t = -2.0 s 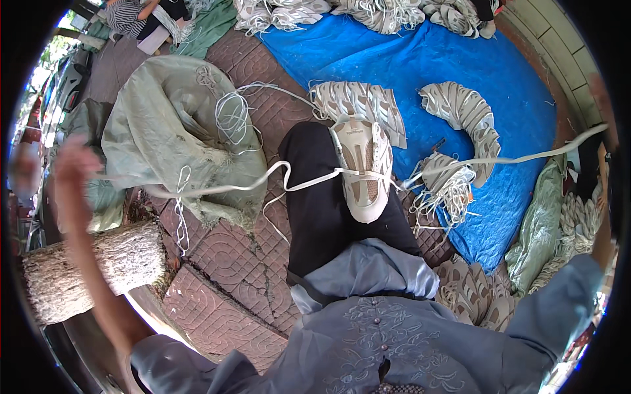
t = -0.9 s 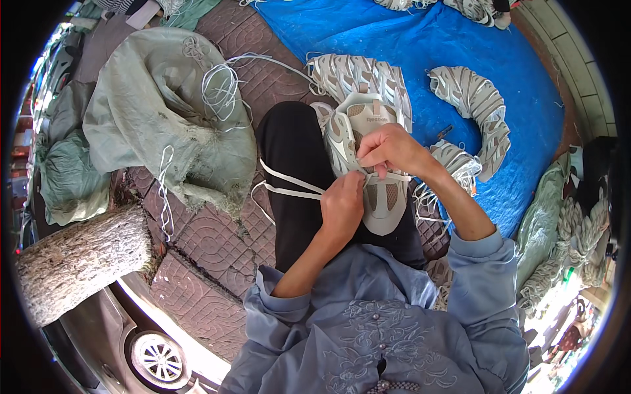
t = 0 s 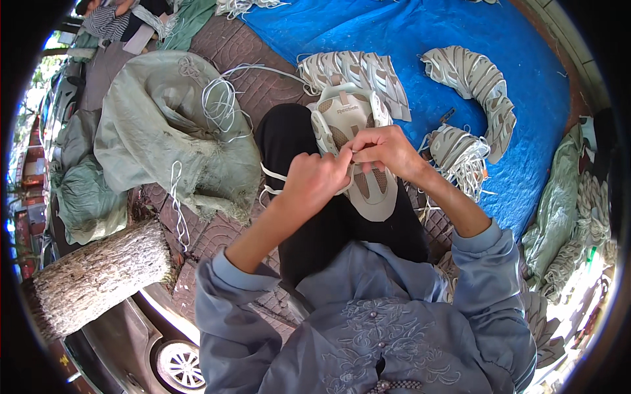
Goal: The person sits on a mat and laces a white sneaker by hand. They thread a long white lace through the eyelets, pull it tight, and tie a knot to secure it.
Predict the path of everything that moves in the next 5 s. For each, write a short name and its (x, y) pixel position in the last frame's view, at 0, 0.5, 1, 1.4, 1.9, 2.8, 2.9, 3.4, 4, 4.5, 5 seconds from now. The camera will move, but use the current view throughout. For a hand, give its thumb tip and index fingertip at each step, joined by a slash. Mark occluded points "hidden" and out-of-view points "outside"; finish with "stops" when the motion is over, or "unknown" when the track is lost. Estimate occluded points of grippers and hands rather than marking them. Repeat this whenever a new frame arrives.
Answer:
long white shoelace: (351, 167) (346, 174) (347, 178) (344, 179) (344, 175) (369, 166) (371, 167) (338, 184) (366, 173) stops
left hand: (342, 175)/(339, 159) (339, 181)/(342, 165) (340, 180)/(335, 182) (338, 179)/(332, 188) (338, 176)/(333, 177) (359, 137)/(366, 133) (365, 125)/(369, 120) (351, 154)/(352, 153) (363, 160)/(368, 148) stops
right hand: (355, 157)/(355, 158) (353, 170)/(352, 164) (357, 177)/(359, 171) (351, 172)/(351, 168) (347, 164)/(342, 162) (390, 161)/(390, 160) (385, 166)/(385, 163) (352, 203)/(348, 199) (380, 177)/(379, 178) (383, 184)/(380, 182) (375, 178)/(382, 179)

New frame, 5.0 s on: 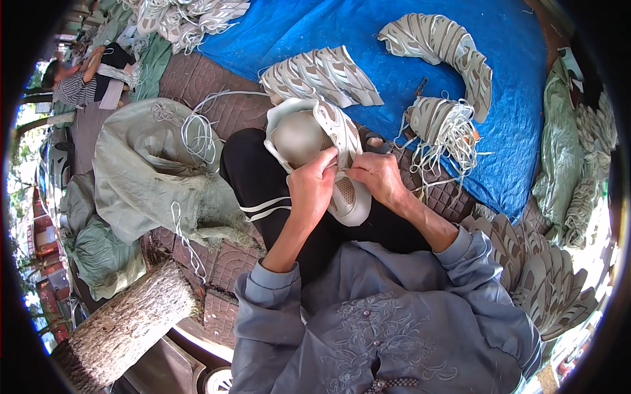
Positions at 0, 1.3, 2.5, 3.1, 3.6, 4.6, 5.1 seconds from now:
long white shoelace: (341, 174) (333, 170) (331, 171) (337, 173) (317, 185) (335, 167) (273, 153)
left hand: (331, 166)/(332, 149) (326, 160)/(337, 148) (321, 160)/(326, 142) (316, 161)/(323, 140) (297, 165)/(298, 148) (302, 151)/(318, 154) unknown
right hand: (349, 175)/(358, 175) (345, 169)/(339, 159) (343, 164)/(347, 160) (341, 164)/(341, 162) (328, 175)/(328, 166) (309, 148)/(303, 141) (295, 186)/(270, 158)

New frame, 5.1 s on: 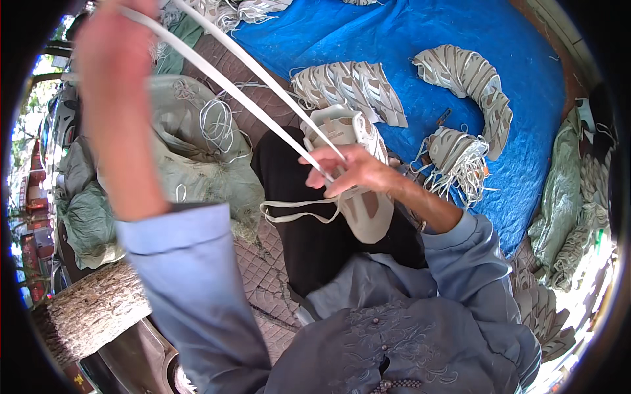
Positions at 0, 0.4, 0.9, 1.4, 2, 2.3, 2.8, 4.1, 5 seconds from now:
long white shoelace: (311, 158) (311, 158) (352, 186) (354, 186) (351, 186) (349, 189) (336, 190) (354, 187) (318, 115)
right hand: (328, 195)/(306, 162) (330, 167)/(328, 173) (336, 140)/(331, 149) (332, 144)/(329, 154) (330, 147)/(327, 156) (327, 149)/(324, 158) (323, 170)/(335, 172) (308, 153)/(311, 154) outside

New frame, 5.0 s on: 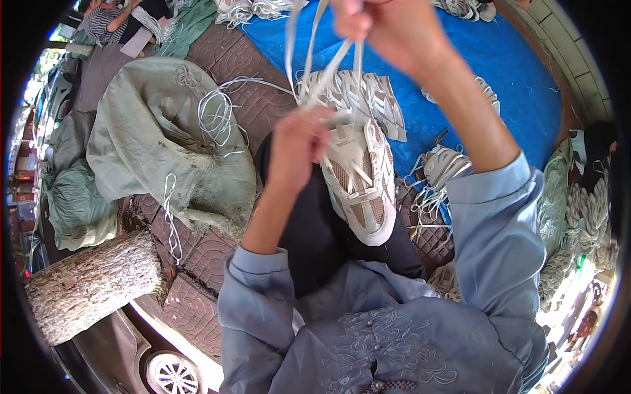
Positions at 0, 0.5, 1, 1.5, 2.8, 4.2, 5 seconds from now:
white and beige sneaker upper: (359, 180) (359, 180) (359, 180) (358, 177) (349, 178) stops
long white shoelace: (340, 118) (357, 185) (361, 191) (343, 196) (354, 197) (338, 206) (363, 204)
left hand: (318, 116)/(330, 120) (105, 206)/(105, 208) (109, 203)/(115, 198) (325, 187)/(328, 182) (329, 201)/(332, 196) (329, 198)/(327, 196) (355, 186)/(354, 184)
right hand: outside (544, 63)/(534, 49) (567, 125)/(562, 121) (352, 196)/(341, 181) (371, 185)/(364, 176) (348, 211)/(351, 208) (376, 196)/(377, 192)

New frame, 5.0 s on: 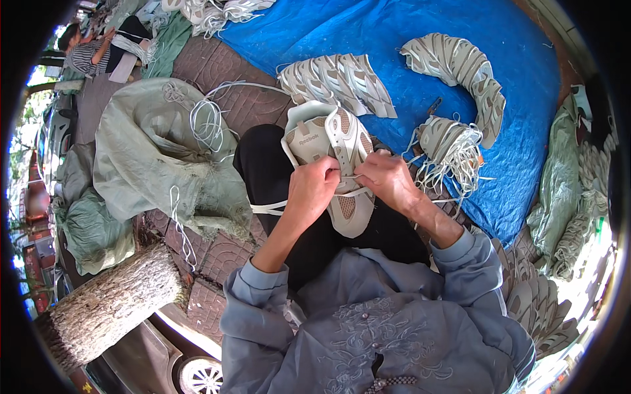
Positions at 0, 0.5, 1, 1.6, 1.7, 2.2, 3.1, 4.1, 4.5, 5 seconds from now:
long white shoelace: (347, 189) (350, 188) (352, 187) (347, 185) (348, 185) (309, 182) (335, 173) (337, 166) (339, 163) (331, 160)
left hand: (335, 171)/(335, 170) (339, 173)/(338, 171) (341, 169)/(343, 169) (337, 172)/(337, 169) (340, 171)/(340, 171) (242, 146)/(243, 138) (228, 173)/(224, 167) (317, 186)/(316, 181) (320, 183)/(323, 171) (313, 176)/(311, 170)
right hand: (360, 179)/(360, 175) (363, 181)/(363, 178) (359, 179)/(359, 175) (356, 176)/(362, 170) (357, 176)/(362, 170) (336, 186)/(336, 174) (442, 92)/(439, 84) (384, 129)/(374, 127) (380, 103)/(375, 105) (354, 134)/(346, 134)

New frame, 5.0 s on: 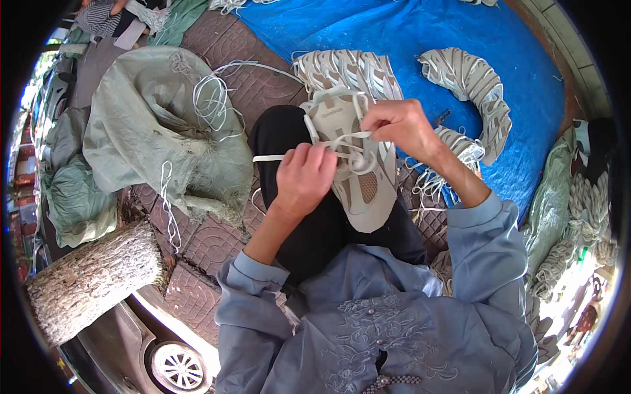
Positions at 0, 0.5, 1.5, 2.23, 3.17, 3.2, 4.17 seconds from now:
long white shoelace: (353, 153) (359, 157) (359, 157) (346, 161) (332, 145) (332, 145) (354, 159)
left hand: (330, 166)/(330, 160) (326, 164)/(329, 153) (307, 145)/(314, 138) (209, 144)/(211, 137) (221, 116)/(226, 110) (221, 117)/(226, 111) (168, 137)/(172, 132)
right hand: (380, 131)/(372, 129) (402, 115)/(395, 105) (401, 149)/(404, 148) (369, 167)/(377, 163) (362, 166)/(357, 161) (361, 163)/(355, 158) (388, 140)/(383, 131)

